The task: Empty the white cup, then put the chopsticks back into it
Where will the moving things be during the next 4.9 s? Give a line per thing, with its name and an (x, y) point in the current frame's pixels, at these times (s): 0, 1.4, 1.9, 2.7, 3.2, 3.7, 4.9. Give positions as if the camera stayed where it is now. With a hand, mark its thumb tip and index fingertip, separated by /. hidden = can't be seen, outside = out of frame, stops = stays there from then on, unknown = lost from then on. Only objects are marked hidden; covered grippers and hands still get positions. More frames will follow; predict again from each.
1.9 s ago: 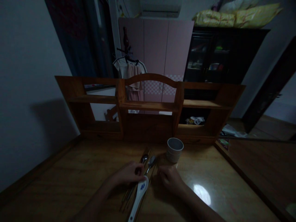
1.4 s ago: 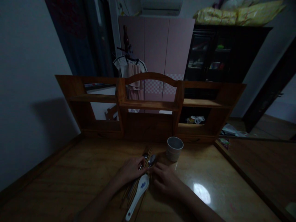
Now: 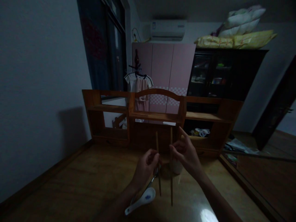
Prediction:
bunch of wooden chopsticks: (172, 165) (168, 171) (169, 171) (173, 172) (175, 170) (170, 171) (172, 170)
wooden chopstick: hidden hidden hidden (149, 171) (162, 158) hidden hidden
left hand: (158, 154)/(158, 157) (168, 176)/(170, 171) (156, 167)/(157, 170) (153, 171)/(150, 171) (166, 161)/(167, 161) (169, 172)/(169, 166) (175, 177)/(173, 177)
right hand: (171, 147)/(178, 130) (170, 163)/(170, 162) (171, 161)/(171, 162) (174, 161)/(173, 161) (175, 161)/(174, 160) (175, 162)/(176, 161) (177, 162)/(177, 161)

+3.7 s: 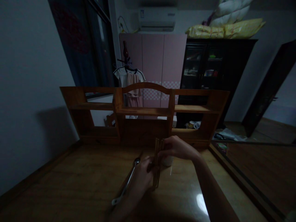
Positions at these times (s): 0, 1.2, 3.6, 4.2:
bunch of wooden chopsticks: (157, 165) (158, 164) (160, 162) (163, 155)
left hand: (156, 166)/(157, 160) (162, 170)/(161, 170) unknown
right hand: (159, 156)/(161, 155) (161, 156)/(162, 155) (158, 149)/(158, 148) (163, 154)/(162, 153)

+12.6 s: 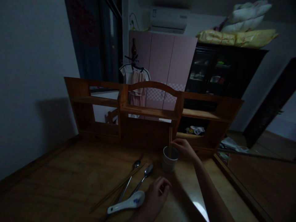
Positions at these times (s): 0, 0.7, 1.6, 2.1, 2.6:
light wooden chopsticks: (118, 187) (118, 187) (123, 180) (125, 176) hidden
left hand: (168, 186)/(171, 188) (168, 186)/(171, 188) (129, 179)/(130, 176) (131, 176)/(129, 175) unknown
right hand: (172, 143)/(171, 145) (172, 142)/(171, 145) (172, 131)/(172, 137) (167, 141)/(171, 150) (166, 142)/(166, 147)

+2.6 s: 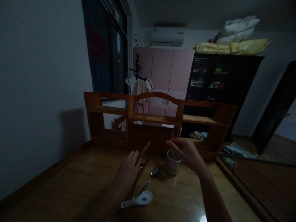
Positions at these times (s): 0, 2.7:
right hand: (168, 143)/(168, 147) (187, 142)/(188, 148)

